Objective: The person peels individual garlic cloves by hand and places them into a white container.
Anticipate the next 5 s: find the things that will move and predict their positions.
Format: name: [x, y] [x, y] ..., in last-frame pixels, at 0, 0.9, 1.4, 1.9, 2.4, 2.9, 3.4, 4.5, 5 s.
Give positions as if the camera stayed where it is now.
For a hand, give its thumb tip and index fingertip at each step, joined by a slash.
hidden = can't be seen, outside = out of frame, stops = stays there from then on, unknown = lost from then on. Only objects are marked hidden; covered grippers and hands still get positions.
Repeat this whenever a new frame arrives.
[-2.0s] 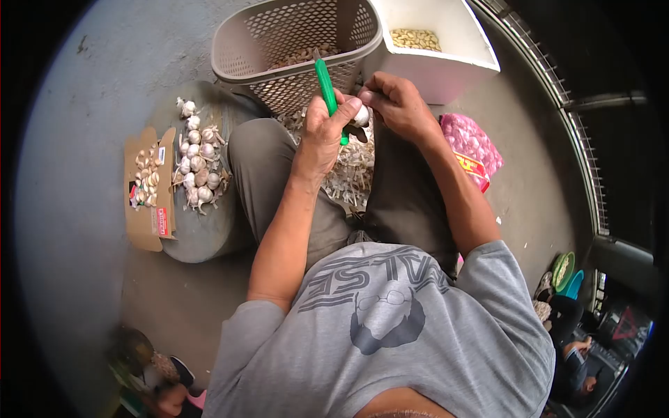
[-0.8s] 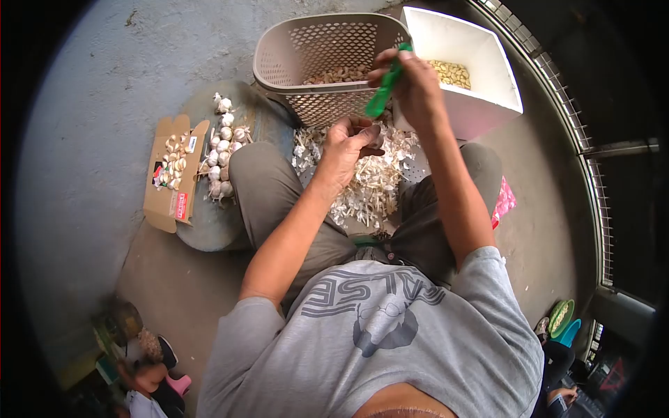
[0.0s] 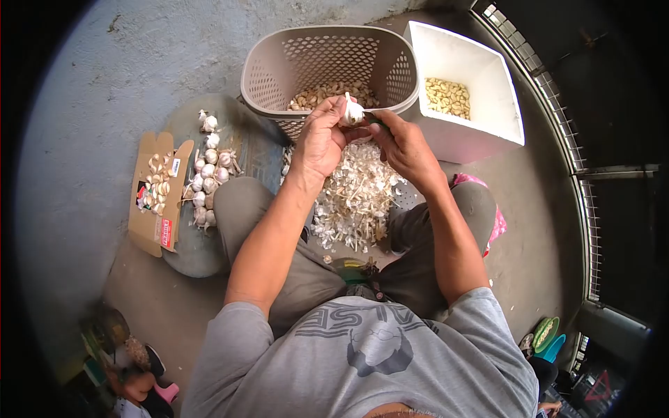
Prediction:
green utility knife: [383, 125] [379, 124] [377, 130] [380, 130] [377, 134] [376, 130] [375, 129] [388, 149] [393, 146]
white garlic bulb: [351, 112] [354, 123] [350, 120] [352, 116] [344, 117] [349, 117] [355, 122] [361, 126] [363, 126]
left hand: [338, 100]/[351, 102] [344, 103]/[360, 96] [339, 100]/[350, 91] [342, 102]/[355, 99] [334, 99]/[351, 97] [348, 104]/[349, 108] [355, 106]/[349, 116] [365, 119]/[368, 110] [361, 118]/[372, 110]
right hand: [371, 129]/[371, 120] [370, 129]/[369, 115] [370, 134]/[371, 118] [370, 132]/[369, 119] [368, 137]/[368, 121] [370, 134]/[373, 122] [375, 134]/[379, 125] [376, 122]/[374, 134] [372, 129]/[371, 135]

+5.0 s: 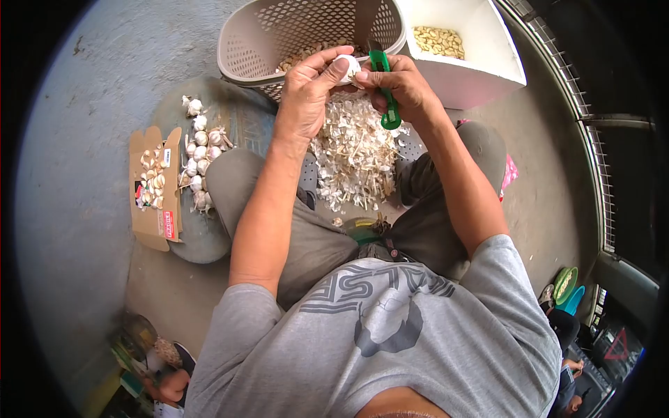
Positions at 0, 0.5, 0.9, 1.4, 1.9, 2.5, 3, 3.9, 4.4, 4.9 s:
green utility knife: [384, 87] [394, 81] [383, 81] [377, 70] [376, 69] [350, 81] [353, 78] [367, 83] [374, 85] [381, 87]
white garlic bulb: [347, 69] [328, 67] [337, 70] [341, 65] [338, 78] [326, 70] [330, 69] [304, 63] [338, 69] [345, 73]
left hand: [342, 59]/[354, 52] [319, 50]/[337, 49] [331, 59]/[341, 50] [325, 55]/[334, 49] [334, 56]/[344, 67] [317, 51]/[330, 57] [325, 51]/[334, 58] [297, 43]/[312, 46] [330, 50]/[345, 58] [344, 53]/[342, 75]
right hand: [358, 71]/[357, 78] [368, 87]/[370, 87] [354, 86]/[362, 87] [355, 79]/[361, 81] [357, 78]/[364, 68] [350, 83]/[360, 84] [353, 78]/[367, 84] [367, 75]/[373, 81] [347, 81]/[350, 84] [352, 78]/[354, 81]

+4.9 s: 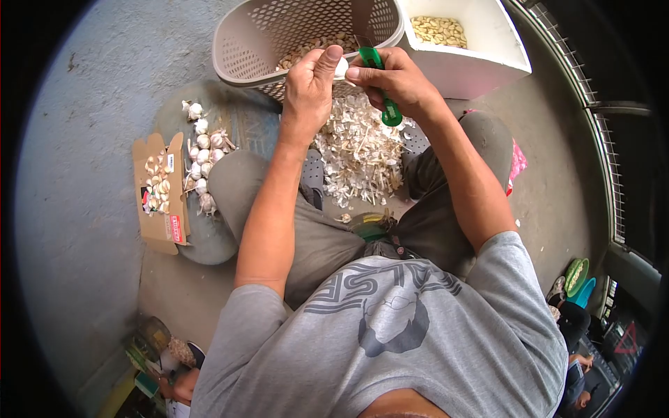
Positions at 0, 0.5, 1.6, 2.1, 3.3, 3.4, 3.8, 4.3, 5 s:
green utility knife: [378, 82] [390, 75] [382, 57] [377, 61] [384, 77] [382, 80] [381, 76] [372, 79] [373, 72]
left hand: [336, 49]/[337, 71] [323, 50]/[346, 71] [329, 56]/[348, 59] [350, 54]/[358, 66] [314, 49]/[354, 62] [316, 52]/[347, 65] [308, 44]/[339, 50] [307, 49]/[342, 61] [332, 54]/[347, 58]
right hand: [347, 74]/[349, 77] [362, 74]/[364, 81] [361, 68]/[366, 62] [362, 71]/[365, 72] [355, 67]/[353, 72] [354, 69]/[349, 71] [353, 70]/[353, 77] [349, 75]/[357, 78] [350, 68]/[364, 73]

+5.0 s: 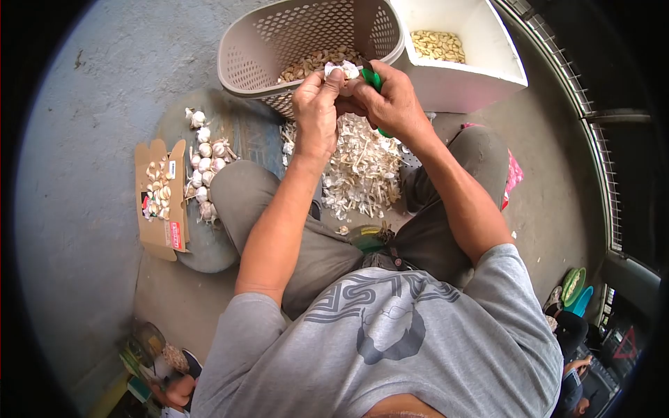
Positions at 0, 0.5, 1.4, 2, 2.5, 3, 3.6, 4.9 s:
white garlic bulb: [346, 76] [340, 91] [349, 92] [341, 89] [346, 91] [342, 83] [346, 89] [352, 99]
left hand: [336, 70]/[350, 74] [328, 68]/[346, 76] [346, 75]/[355, 76] [340, 72]/[344, 77] [335, 68]/[345, 73] [327, 73]/[329, 72] [340, 73]/[352, 77] [337, 75]/[350, 87]

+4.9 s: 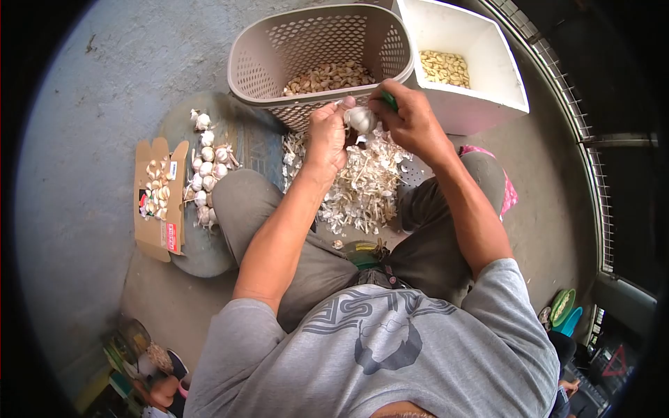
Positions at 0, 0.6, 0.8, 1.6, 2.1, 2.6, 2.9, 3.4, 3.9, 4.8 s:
green utility knife: [390, 101] [398, 96] [418, 92] [417, 93] [404, 88] [402, 96] [412, 94] [404, 102] stops
white garlic bulb: [362, 119] [373, 112] [384, 96] [384, 98] [376, 104] [373, 108] [384, 90] [372, 99] [371, 97] [376, 93]
left hand: [349, 94]/[360, 107] [359, 101]/[362, 113] [366, 117]/[370, 118] [366, 104]/[371, 109] [382, 135]/[383, 135] [363, 110]/[369, 114] [379, 120]/[374, 131] [364, 112]/[357, 117] [364, 105]/[361, 115] [368, 109]/[357, 111]
right hand: [373, 105]/[379, 103] [383, 96]/[392, 95] [396, 81]/[403, 87] [395, 82]/[403, 91] [385, 86]/[396, 93] [380, 88]/[390, 95] [393, 75]/[400, 87] [384, 82]/[391, 92] [380, 79]/[385, 90] [386, 75]/[388, 86]

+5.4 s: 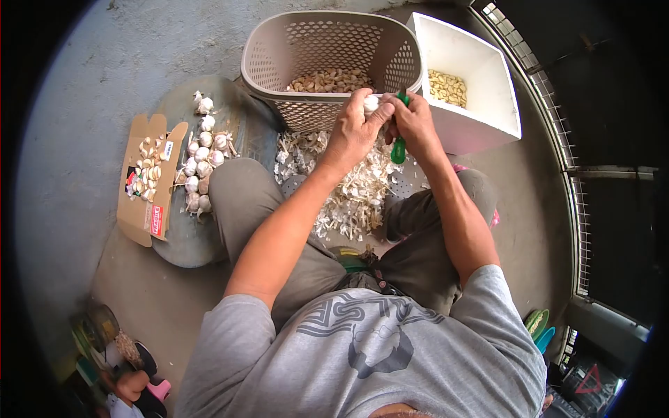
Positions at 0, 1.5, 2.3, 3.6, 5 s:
green utility knife: [400, 123] [387, 130] [391, 130] [382, 121] [388, 132]
white garlic bulb: [373, 104] [366, 97] [367, 92] [359, 106] [357, 107]
left hand: [384, 99]/[374, 95] [376, 91]/[373, 92] [365, 84]/[376, 98] [352, 85]/[362, 100] [348, 78]/[369, 98]
right hand: [387, 94]/[387, 108] [385, 94]/[378, 103] [388, 93]/[382, 102] [362, 109]/[368, 114] [370, 108]/[370, 122]

